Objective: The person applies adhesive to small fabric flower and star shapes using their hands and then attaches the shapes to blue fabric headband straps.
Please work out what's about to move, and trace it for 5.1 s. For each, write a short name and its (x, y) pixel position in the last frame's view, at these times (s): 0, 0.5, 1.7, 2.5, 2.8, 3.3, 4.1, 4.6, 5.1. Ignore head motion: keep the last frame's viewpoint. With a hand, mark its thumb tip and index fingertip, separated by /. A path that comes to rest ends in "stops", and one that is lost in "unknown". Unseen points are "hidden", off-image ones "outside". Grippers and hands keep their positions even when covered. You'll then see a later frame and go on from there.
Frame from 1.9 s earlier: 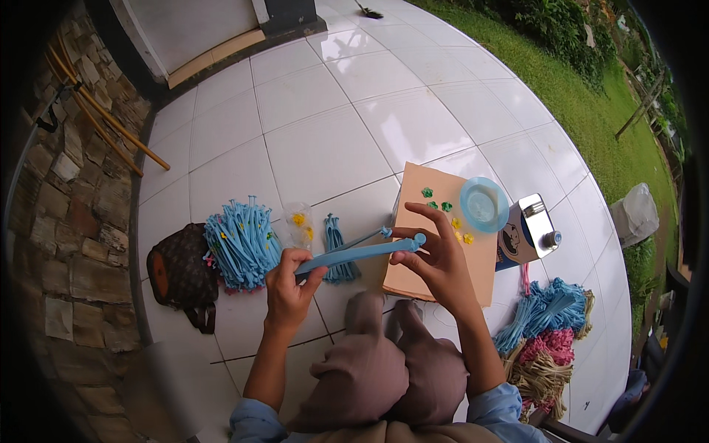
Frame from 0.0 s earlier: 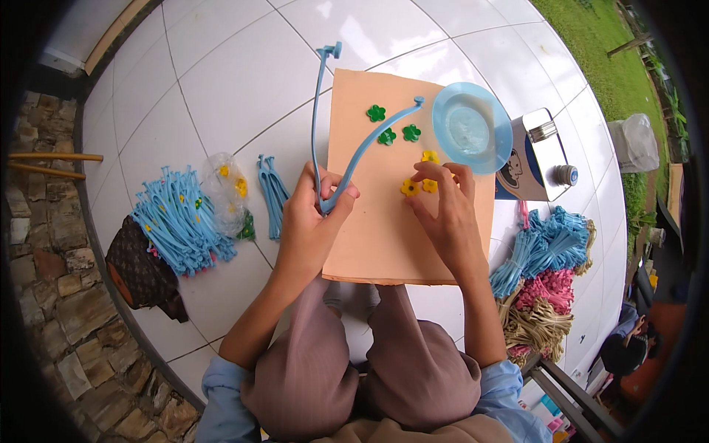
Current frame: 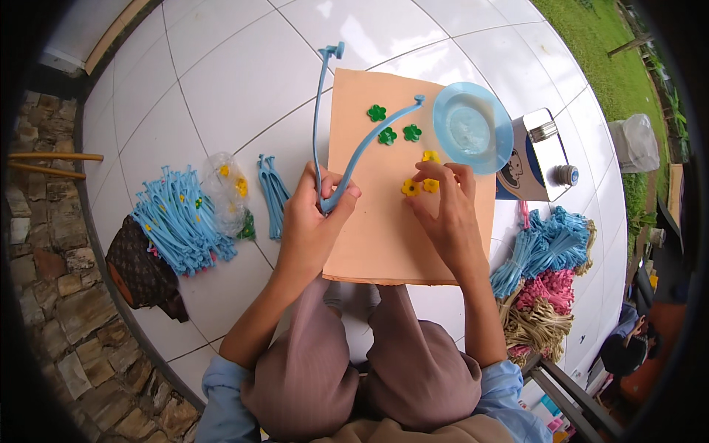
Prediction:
light blue strap: (336, 195) (338, 199) (349, 201) (348, 194) (349, 194) (336, 190) (343, 194) (340, 197) (344, 208)
yellow flower shape: (410, 188) (374, 206) (367, 187) (366, 189) (366, 191) (358, 190) (362, 191) (358, 192) (357, 197)
left hand: (353, 189)/(324, 196) (360, 199)/(324, 199) (341, 197)/(317, 191) (342, 204)/(320, 209) (345, 206)/(321, 211) (340, 201)/(315, 213) (345, 205)/(320, 215) (341, 205)/(313, 171) (346, 205)/(323, 210)
right hand: (416, 200)/(421, 167) (379, 226)/(383, 187) (369, 186)/(412, 161) (368, 188)/(409, 167) (369, 189)/(412, 168) (390, 175)/(414, 163) (377, 175)/(405, 151) (367, 196)/(408, 153) (347, 184)/(396, 149)

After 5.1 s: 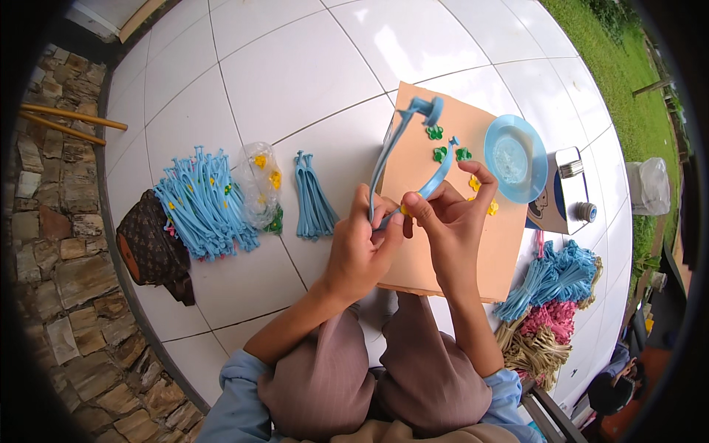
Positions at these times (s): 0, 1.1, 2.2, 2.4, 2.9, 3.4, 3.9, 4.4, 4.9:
light blue strap: (383, 216) (165, 257) (193, 218) (193, 218) hidden hidden hidden hidden hidden
yellow flower shape: (404, 208) (145, 280) (174, 207) stops
light blue strap pair: hidden hidden (321, 190) (321, 190) (303, 163) (285, 129) (242, 131) (251, 103) (401, 242)
left hand: (400, 215)/(378, 216) (110, 259)/(98, 250) (317, 201)/(302, 184) (316, 201)/(304, 186) (288, 193)/(263, 172) (287, 181)/(268, 159) (183, 144)/(197, 130) (110, 177)/(65, 129) (338, 288)/(423, 259)
right hand: (408, 195)/(452, 169) (210, 272)/(202, 232) (335, 205)/(345, 193) (339, 193)/(347, 181) (303, 164)/(298, 136) (247, 150)/(232, 121) (258, 116)/(266, 78) (265, 130)/(270, 102) (447, 300)/(396, 280)

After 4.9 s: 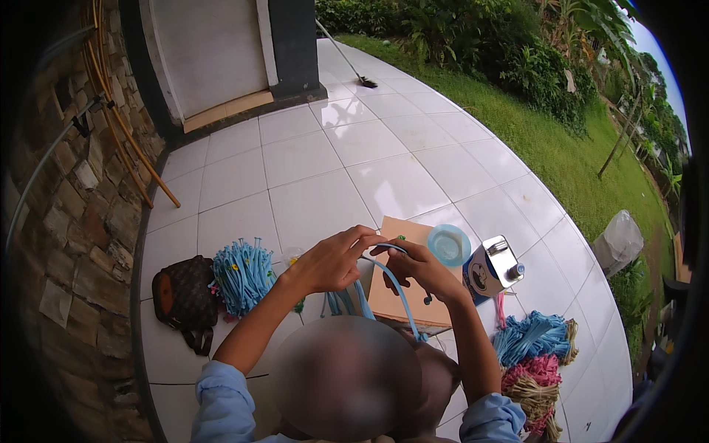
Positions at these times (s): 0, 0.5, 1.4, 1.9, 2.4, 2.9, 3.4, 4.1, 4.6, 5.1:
light blue strap pair: (379, 253) (360, 263) (368, 270) (375, 274) (356, 256) (375, 261) (379, 270) (377, 278) (380, 272) (383, 271)
yellow flower shape: (425, 271) (425, 271) (425, 271) (425, 271) (425, 271) (425, 271) (425, 271) (399, 276) (399, 268) (404, 263)
left hand: (356, 266)/(383, 238) (352, 267)/(360, 250) (369, 260)/(365, 265) (376, 276)/(363, 272) (368, 248)/(351, 251) (378, 264)/(362, 264) (385, 266)/(373, 272) (397, 274)/(377, 273) (394, 266)/(378, 265) (389, 263)/(379, 266)
right hand: (391, 250)/(377, 254) (392, 278)/(384, 250) (433, 278)/(452, 257) (439, 280)/(455, 262) (458, 274)/(462, 265) (428, 231)/(450, 210) (430, 283)/(439, 259) (400, 283)/(411, 258) (404, 275)/(408, 258) (407, 259)/(422, 255)

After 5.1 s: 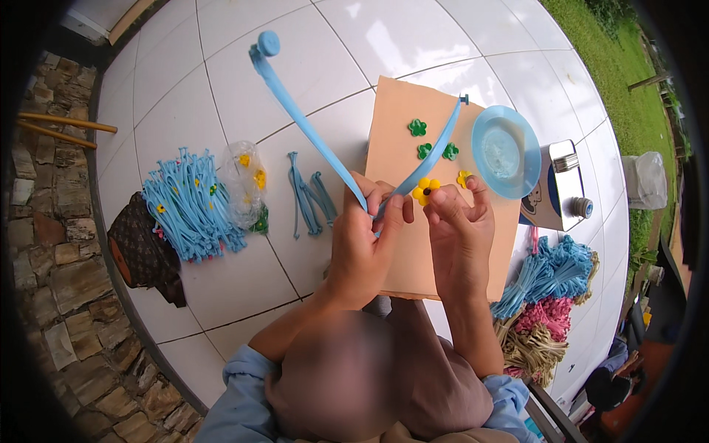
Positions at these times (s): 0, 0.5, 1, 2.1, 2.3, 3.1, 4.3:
light blue strap pair: (382, 203) (384, 205) (384, 198) (147, 221) (246, 327) (360, 372) (329, 245)
yellow flower shape: (425, 190) (417, 187) (410, 183) (96, 124) hidden hidden hidden
left hand: (396, 198)/(374, 207) (399, 203)/(378, 212) (392, 197)/(374, 206) (81, 141)/(118, 146) (199, 267)/(71, 323) (310, 307)/(275, 290) (273, 300)/(301, 313)
right hand: (437, 198)/(465, 177) (430, 189)/(464, 180) (414, 178)/(458, 150) (206, 332)/(209, 256) (174, 325)/(252, 125) (494, 439)/(566, 279) (503, 391)/(623, 163)

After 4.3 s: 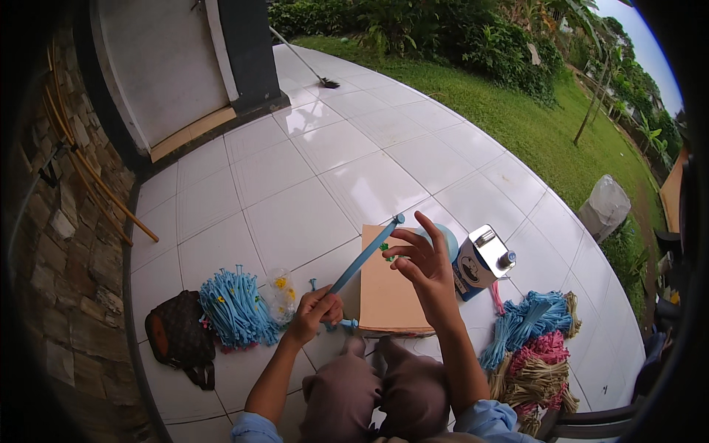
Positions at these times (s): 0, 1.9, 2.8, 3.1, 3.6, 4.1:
light blue strap pair: (352, 269) (358, 262) (374, 263) stops
left hand: (331, 294)/(341, 305) (372, 275)/(358, 278) (363, 272)/(371, 281) (363, 271)/(371, 280) (364, 274)/(371, 279) (365, 277)/(368, 284)
right hand: (395, 260)/(415, 214) (378, 283)/(386, 259) (376, 266)/(392, 258) (377, 266)/(393, 256) (373, 267)/(389, 254) (367, 262)/(390, 244)

